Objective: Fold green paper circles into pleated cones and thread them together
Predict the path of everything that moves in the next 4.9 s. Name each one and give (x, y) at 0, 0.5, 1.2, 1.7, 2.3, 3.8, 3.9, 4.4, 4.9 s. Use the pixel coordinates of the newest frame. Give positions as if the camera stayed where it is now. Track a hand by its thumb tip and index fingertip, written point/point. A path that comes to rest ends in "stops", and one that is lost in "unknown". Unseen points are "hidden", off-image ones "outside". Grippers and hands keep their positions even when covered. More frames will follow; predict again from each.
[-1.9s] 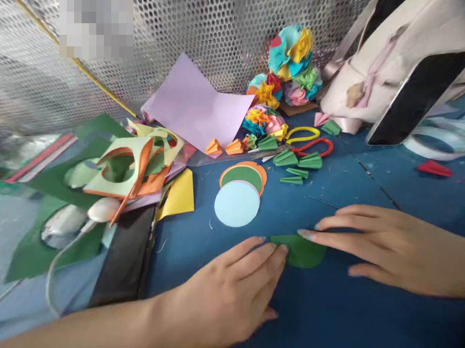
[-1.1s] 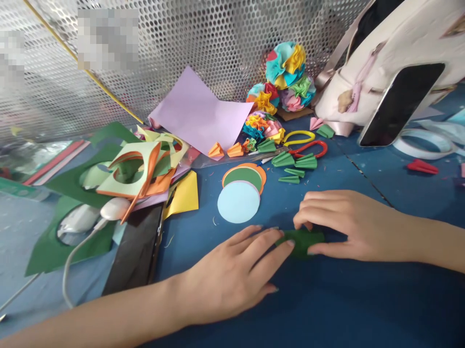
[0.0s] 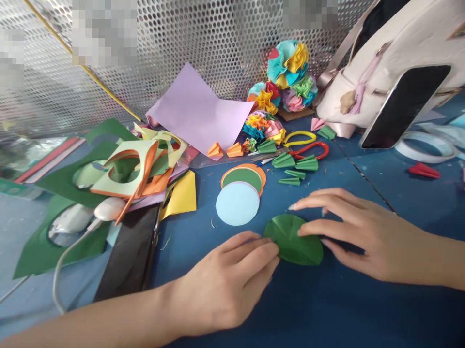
green paper circle: (294, 240) (287, 233) (284, 227) (284, 226) (287, 229) (288, 239) (286, 232) (284, 237) (287, 247)
left hand: (262, 271)/(279, 259) (261, 268)/(280, 254) (272, 299)/(290, 253) (272, 284)/(291, 252) (275, 292)/(277, 249) (268, 247)/(271, 229) (272, 249)/(270, 230) (277, 247)/(271, 219) (288, 265)/(278, 242)
right hand: (328, 236)/(304, 235) (311, 244)/(307, 244) (297, 221)/(306, 223) (297, 218)/(297, 216) (298, 219)/(298, 217) (298, 240)/(306, 235) (299, 233)/(304, 231) (289, 262)/(288, 236) (291, 267)/(299, 253)

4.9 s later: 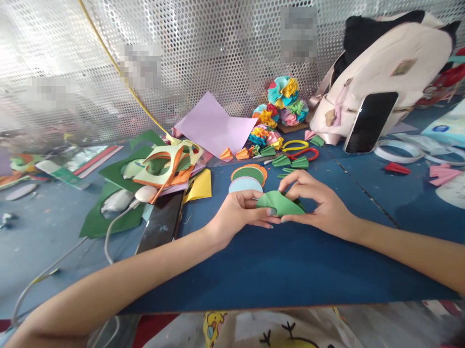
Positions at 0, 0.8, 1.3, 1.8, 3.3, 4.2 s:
green paper circle: (279, 205) (275, 201) (275, 202) (275, 195) (277, 211) (278, 207)
left hand: (278, 212)/(273, 205) (273, 203)/(271, 198) (272, 202)/(272, 198) (269, 199)/(268, 196) (278, 209)/(279, 204) (285, 215)/(277, 211)
right hand: (281, 217)/(287, 209) (280, 214)/(279, 208) (281, 214)/(278, 208) (280, 200)/(280, 195) (279, 205)/(283, 204) (284, 202)/(295, 212)

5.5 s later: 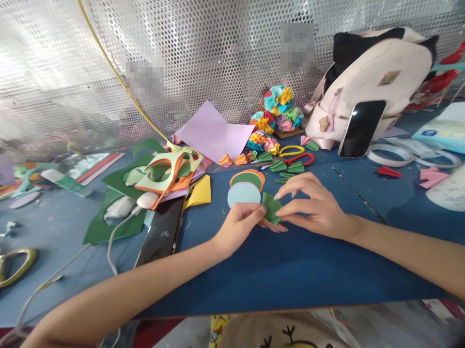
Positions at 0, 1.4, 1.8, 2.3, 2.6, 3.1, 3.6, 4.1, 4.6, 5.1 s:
green paper circle: (272, 209) (275, 208) (275, 210) (283, 228) (273, 212) (275, 207) (274, 207) (277, 227) (274, 221) (273, 222)
thin metal needle: hidden (329, 204) (329, 204) (329, 204) (329, 204) hidden hidden hidden hidden (303, 194)
left hand: (274, 205)/(282, 225) (281, 219)/(290, 236) (282, 218)/(288, 238) (282, 232)/(271, 257) (276, 218)/(268, 243) (276, 214)/(272, 232) (275, 214)/(269, 236) (273, 225)/(272, 233) (273, 227)/(277, 213) (267, 218)/(272, 216)
right hand: (282, 215)/(280, 217) (281, 206)/(288, 212) (279, 207)/(286, 211) (274, 217)/(292, 228) (274, 217)/(287, 226) (275, 209)/(288, 221) (277, 211)/(292, 219) (291, 189)/(291, 191) (308, 194)/(309, 194) (300, 189)/(302, 190)

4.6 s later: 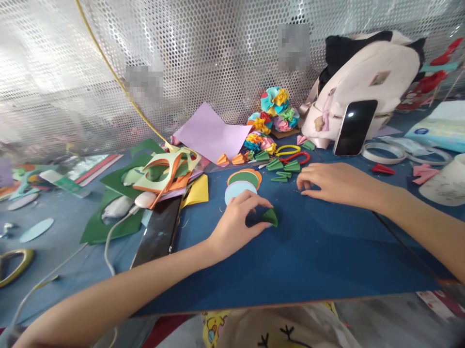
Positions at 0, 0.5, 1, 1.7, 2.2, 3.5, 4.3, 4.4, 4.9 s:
green paper circle: (270, 217) (269, 218) (269, 219) (271, 222) (269, 226) (272, 229) (272, 228) (272, 228) (271, 224)
thin metal needle: hidden (295, 189) (273, 206) (272, 208) (270, 210) hidden hidden hidden hidden
left hand: (269, 223)/(273, 209) (262, 215)/(267, 213) (263, 212)/(267, 215) (268, 216)/(266, 218) (264, 215)/(265, 221) (269, 230)/(264, 230) (268, 228)/(267, 231) (268, 229)/(265, 231) (264, 228)/(268, 224)
right hand: (303, 192)/(305, 191) (293, 185)/(295, 186) (277, 199)/(285, 199) (279, 200)/(286, 203) (278, 202)/(281, 205) (273, 225)/(276, 227) (274, 222)/(276, 226) (276, 223)/(276, 228) (276, 219)/(277, 223)

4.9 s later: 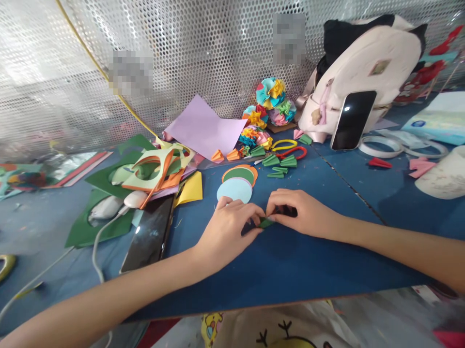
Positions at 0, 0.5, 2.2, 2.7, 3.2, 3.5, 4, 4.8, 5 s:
green paper circle: (266, 222) (261, 218) (260, 215) (262, 217) (262, 217) (263, 218) (264, 218) (263, 208) (264, 209)
left hand: (260, 227)/(263, 223) (262, 255)/(262, 227) (251, 240)/(254, 232) (246, 242)/(253, 237) (247, 242)/(254, 239) (247, 244)/(257, 237) (246, 242)/(258, 237) (252, 233)/(263, 230) (250, 228)/(262, 223)

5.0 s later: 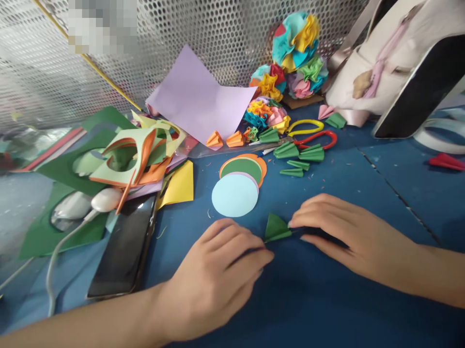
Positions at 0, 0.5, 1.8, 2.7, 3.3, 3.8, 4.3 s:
green paper circle: (276, 230) (279, 236) (275, 246) (274, 246) (276, 235) (278, 239) (277, 231)
left hand: (255, 263)/(274, 256) (273, 233)/(283, 228) (278, 235)/(278, 236) (275, 232)/(272, 236) (280, 229)/(272, 231) (274, 233)/(272, 237) (268, 226)/(272, 233)
right hand: (308, 236)/(291, 231) (310, 242)/(297, 240) (297, 225)/(294, 227) (292, 223)/(287, 226) (287, 220)/(285, 230) (286, 228)/(286, 234) (286, 225)/(286, 229)

